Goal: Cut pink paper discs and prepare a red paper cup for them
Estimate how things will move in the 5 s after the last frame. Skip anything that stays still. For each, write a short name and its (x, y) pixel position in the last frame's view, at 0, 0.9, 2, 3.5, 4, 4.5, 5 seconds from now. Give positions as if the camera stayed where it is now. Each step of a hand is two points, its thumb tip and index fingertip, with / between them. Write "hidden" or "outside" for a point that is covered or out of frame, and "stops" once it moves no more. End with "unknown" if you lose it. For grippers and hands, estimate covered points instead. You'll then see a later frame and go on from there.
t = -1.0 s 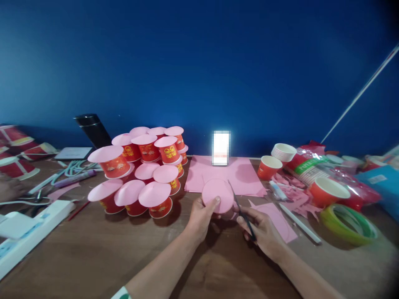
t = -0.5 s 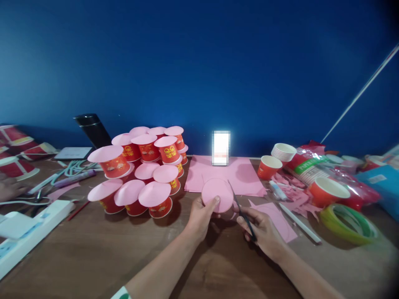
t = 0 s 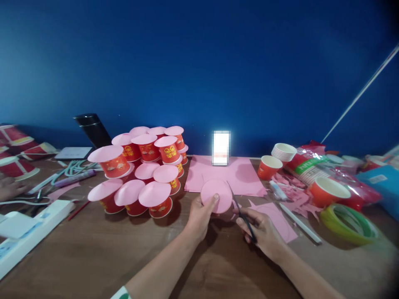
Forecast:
left hand: (218, 194)/(218, 196) (222, 198)/(223, 198) (223, 197)/(222, 197) (225, 200)/(225, 199) (225, 200)/(224, 200) stops

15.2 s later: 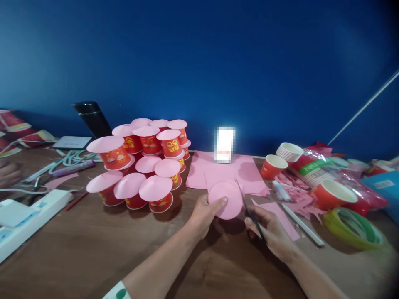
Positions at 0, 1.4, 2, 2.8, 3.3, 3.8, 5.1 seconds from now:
pink paper disc: (225, 200) (225, 198) (223, 196) (227, 200) (228, 201) (217, 192) (205, 182)
black-handled scissors: (248, 213) (249, 211) (248, 211) (249, 211) (248, 211) (252, 206) (223, 251)
left hand: (229, 197)/(229, 198) (228, 197)/(226, 201) (226, 194)/(224, 198) (231, 199)/(228, 200) (232, 201)/(229, 202) (220, 191)/(218, 194) (207, 184)/(205, 180)
right hand: (245, 218)/(239, 210) (245, 216)/(238, 207) (245, 217)/(238, 208) (245, 215)/(239, 209) (245, 214)/(239, 209) (246, 211)/(246, 200) (238, 226)/(234, 218)

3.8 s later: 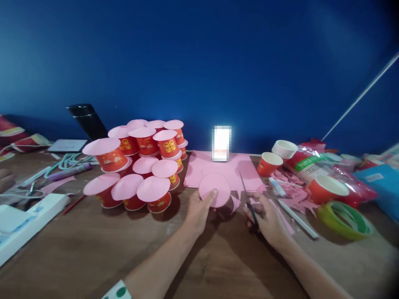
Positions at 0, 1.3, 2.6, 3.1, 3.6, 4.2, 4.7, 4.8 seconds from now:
pink paper disc: (214, 190) (202, 180) (205, 182) stops
black-handled scissors: (249, 203) (221, 247) stops
pink paper square with traced circle: (281, 218) (281, 218) (281, 218) (281, 218) (279, 242) (287, 248) (304, 264) (304, 264)
thin curved pink paper scrap: hidden hidden (249, 218) (249, 218) (258, 222) (259, 225) (267, 202) (271, 192)
left hand: (217, 189)/(216, 192) (204, 183)/(202, 179) (208, 185)/(205, 183) stops
right hand: (242, 208)/(243, 196) (235, 223)/(232, 215) (242, 191)/(245, 194) (278, 191)/(274, 179) (266, 219)/(266, 220) (262, 205)/(262, 210) (272, 191)/(271, 195) (276, 184)/(275, 186)

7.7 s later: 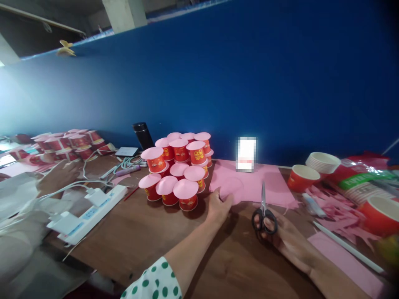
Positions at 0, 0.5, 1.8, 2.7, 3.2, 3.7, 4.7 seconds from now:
pink paper disc: (232, 190) (234, 191) (237, 192) (240, 194) stops
left hand: (232, 194)/(229, 189) (232, 194)/(232, 195) (238, 194)/(236, 196) (243, 196)/(241, 198) stops

